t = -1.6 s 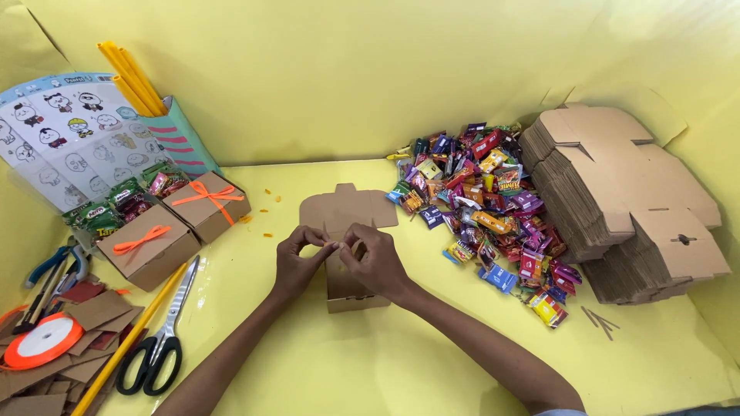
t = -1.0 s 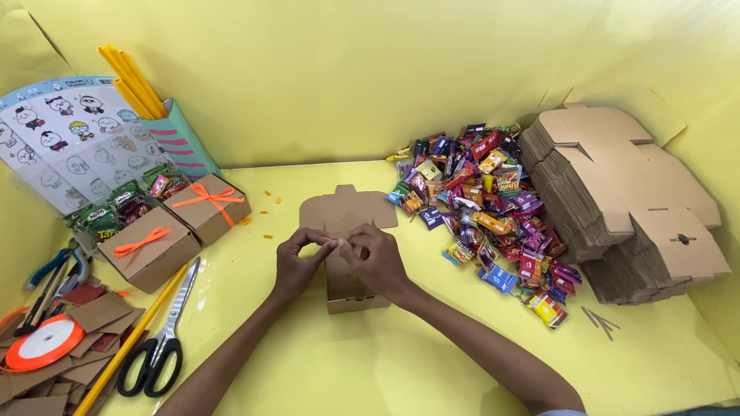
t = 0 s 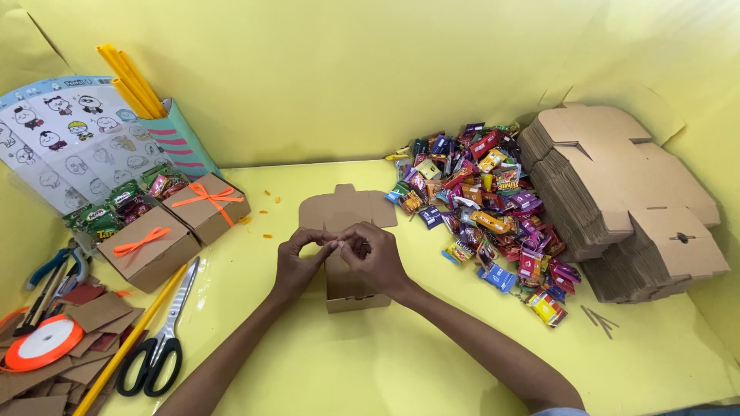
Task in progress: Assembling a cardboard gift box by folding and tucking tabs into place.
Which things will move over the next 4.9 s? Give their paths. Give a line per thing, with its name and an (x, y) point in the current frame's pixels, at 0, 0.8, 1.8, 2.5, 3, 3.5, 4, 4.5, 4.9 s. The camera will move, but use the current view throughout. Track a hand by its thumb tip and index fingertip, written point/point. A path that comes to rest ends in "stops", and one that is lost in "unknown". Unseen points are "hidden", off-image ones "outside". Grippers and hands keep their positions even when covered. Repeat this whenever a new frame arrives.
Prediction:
right hand: (341, 244)/(340, 241) (345, 246)/(347, 244) (361, 230)/(357, 233) (350, 234)/(350, 237) (346, 243)/(340, 234) (340, 244)/(334, 236) (345, 246)/(340, 240) (351, 246)/(345, 239) (356, 242)/(349, 237)

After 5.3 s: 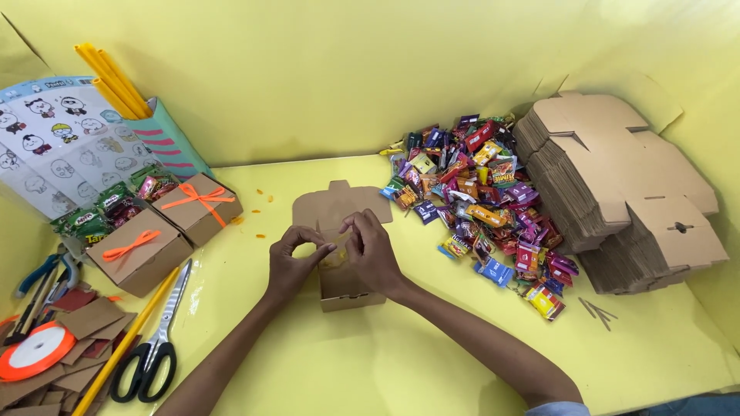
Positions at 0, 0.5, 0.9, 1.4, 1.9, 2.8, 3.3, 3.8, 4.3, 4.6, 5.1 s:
small curled yellow plastic strips: (336, 250) (335, 245) (336, 246) (335, 240) (328, 243) (330, 243) (327, 241) (332, 239) (333, 234) (333, 235) (326, 236)
right hand: (353, 240)/(344, 233) (355, 240)/(346, 231) (356, 241)/(348, 230) (348, 244)/(346, 233) (332, 246)/(326, 235) (331, 244)/(331, 241) (335, 240)/(338, 246) (342, 230)/(341, 239) (350, 225)/(348, 233) (349, 225)/(348, 234) (347, 243)/(336, 230)

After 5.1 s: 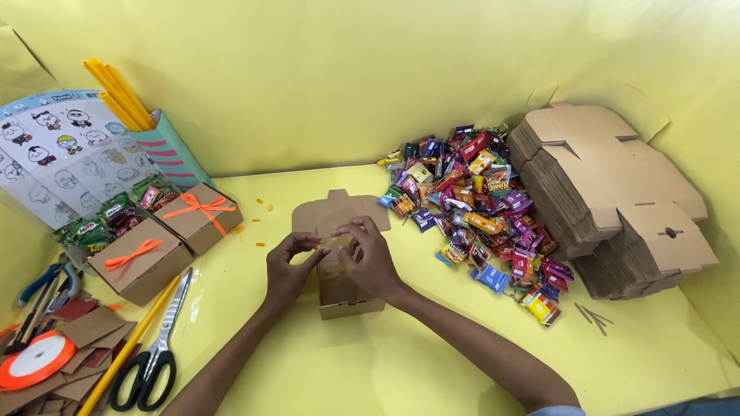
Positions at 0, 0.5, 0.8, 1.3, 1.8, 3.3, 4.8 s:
right hand: (345, 250)/(335, 237) (329, 249)/(328, 245) (334, 241)/(335, 248) (341, 238)/(338, 246) (342, 239)/(337, 246) (353, 231)/(346, 238) (337, 239)/(335, 230)

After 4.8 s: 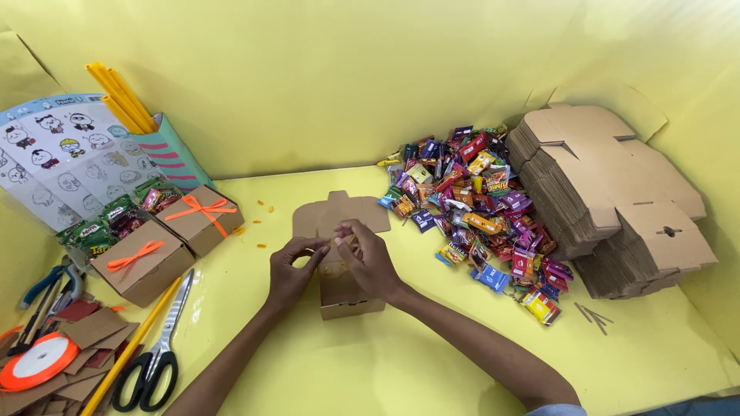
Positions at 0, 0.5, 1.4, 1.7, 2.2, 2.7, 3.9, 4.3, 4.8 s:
right hand: (337, 239)/(335, 231) (333, 248)/(335, 250) (340, 246)/(338, 240) (334, 248)/(320, 231) (333, 242)/(332, 245) (332, 245)/(332, 245) (335, 248)/(334, 247) stops

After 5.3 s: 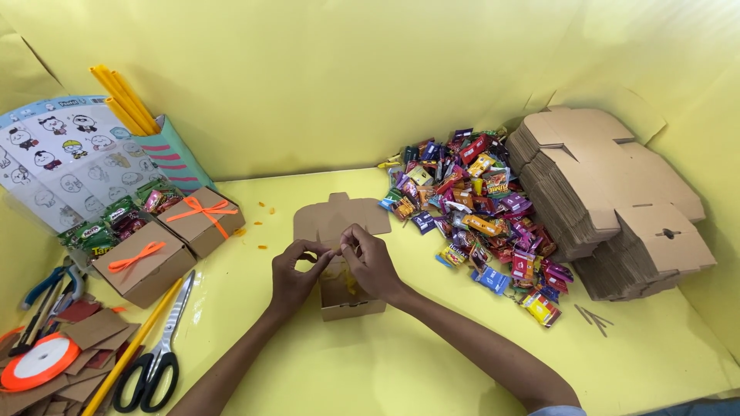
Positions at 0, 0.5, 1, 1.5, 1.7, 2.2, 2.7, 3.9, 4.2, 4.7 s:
left hand: (332, 254)/(328, 252) (328, 253)/(329, 248) (333, 256)/(328, 252) (331, 256)/(328, 253) (332, 256)/(328, 254) (329, 253)/(330, 250) (327, 250)/(328, 249) (319, 245)/(319, 243) (313, 244)/(314, 240) (316, 243)/(312, 242)
right hand: (345, 247)/(343, 251) (347, 245)/(344, 250) (351, 246)/(351, 266) (338, 250)/(344, 252) (334, 253)/(331, 238) (328, 253)/(327, 247) (329, 252)/(330, 247) (341, 241)/(342, 249) stops

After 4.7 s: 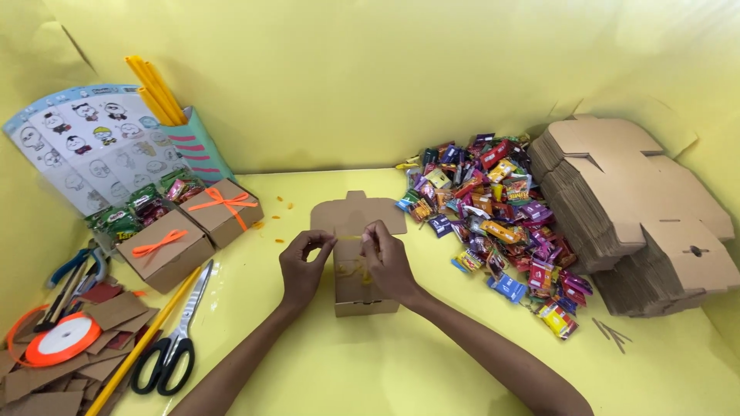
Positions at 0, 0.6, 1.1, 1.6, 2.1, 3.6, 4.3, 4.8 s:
left hand: (334, 241)/(330, 239) (344, 246)/(335, 246) (343, 247)/(345, 249) (343, 249)/(342, 249) (345, 252)/(347, 254) (344, 248)/(340, 247) stops
right hand: (365, 238)/(363, 244) (362, 245)/(360, 231) (344, 252)/(345, 240) (355, 247)/(359, 253) (358, 257)/(363, 256) (350, 246)/(351, 244) (353, 253)/(351, 243) (356, 250)/(351, 249)

